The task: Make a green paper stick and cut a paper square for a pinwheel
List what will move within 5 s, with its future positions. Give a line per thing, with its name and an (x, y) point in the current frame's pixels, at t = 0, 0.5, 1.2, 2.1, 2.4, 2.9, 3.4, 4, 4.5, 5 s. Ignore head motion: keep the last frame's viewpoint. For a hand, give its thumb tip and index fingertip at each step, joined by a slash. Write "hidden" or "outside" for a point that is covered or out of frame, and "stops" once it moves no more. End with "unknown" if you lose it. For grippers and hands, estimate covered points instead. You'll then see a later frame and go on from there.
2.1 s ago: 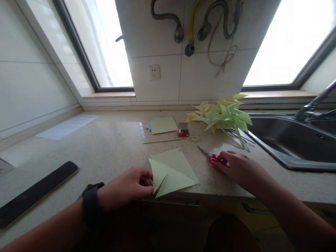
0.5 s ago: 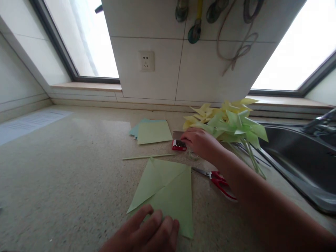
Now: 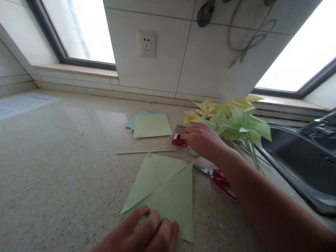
slit green paper square: (162, 185) (162, 185) (162, 185) (162, 185) (162, 185) (162, 185) (154, 204) (156, 194) (158, 183) (157, 187)
small red thumbtack box: (180, 140) (182, 139) (187, 139) stops
metal thumbtack: hidden hidden hidden hidden (186, 140) (178, 145) (179, 151) (177, 193) (168, 199) (166, 200)
left hand: (167, 231)/(175, 225) (166, 240)/(176, 228) (169, 249)/(176, 228) outside/(174, 235) outside/(173, 237) (168, 247)/(171, 240) outside (163, 219)/(167, 223) (160, 200)/(162, 201) (160, 205)/(163, 205)
right hand: (187, 139)/(185, 143) (185, 142)/(186, 138) (190, 143)/(191, 137) (192, 134)/(191, 134) (187, 142)/(187, 140) (183, 149)/(178, 148) (182, 153)/(181, 152) (182, 194)/(178, 199) (172, 199)/(171, 204) (168, 199)/(168, 206)

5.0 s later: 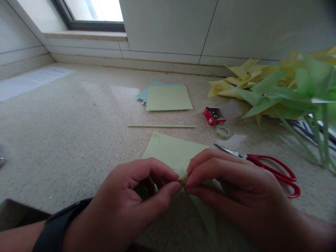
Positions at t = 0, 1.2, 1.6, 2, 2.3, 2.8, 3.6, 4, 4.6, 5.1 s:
slit green paper square: (174, 167) (174, 168) (175, 169) (178, 169) (175, 172) (179, 175) (177, 168) (179, 167) (183, 171) (184, 175)
metal thumbtack: (185, 185) (183, 190) (184, 190) (188, 200) (185, 201) (180, 194) (170, 181) (171, 188) (174, 192) (177, 199)
left hand: (176, 187)/(180, 188) (173, 191)/(176, 194) (173, 195)/(176, 199) (178, 201)/(185, 206) (176, 198)/(180, 209) (169, 196)/(173, 205) (161, 183)/(168, 187) (158, 187)/(169, 195) (161, 192)/(173, 194) (164, 201)/(178, 205)
right hand: (188, 184)/(188, 193) (184, 190)/(191, 189) (187, 189)/(193, 187) (195, 199)/(201, 210) (195, 201)/(197, 210) (203, 178)/(206, 177) (222, 170)/(214, 169) (228, 169)/(220, 173) (215, 182)/(211, 177) (200, 184)/(200, 181)

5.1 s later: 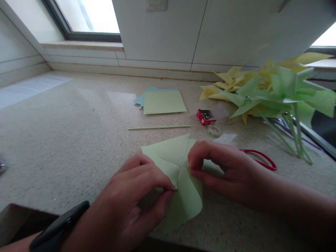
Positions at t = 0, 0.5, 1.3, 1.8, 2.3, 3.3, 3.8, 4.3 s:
slit green paper square: (180, 168) (178, 169) (175, 166) (174, 165) (175, 164) (171, 173) (170, 175) (169, 171)
metal thumbtack: (175, 190) (178, 195) (182, 200) (182, 201) (180, 199) (177, 189) (175, 183) (174, 180)
left hand: (163, 193)/(175, 194) (167, 195)/(177, 198) (168, 203)/(179, 211) (171, 199)/(176, 210) (173, 199)/(176, 196) (169, 192)/(171, 198) (166, 189)/(172, 185) (166, 185)/(170, 183)
right hand: (194, 175)/(194, 173) (189, 181)/(189, 179) (198, 202)/(193, 205) (202, 213)/(190, 214) (207, 219)/(193, 220) (182, 190)/(181, 187) (184, 188)/(183, 185) (182, 183)/(181, 180)

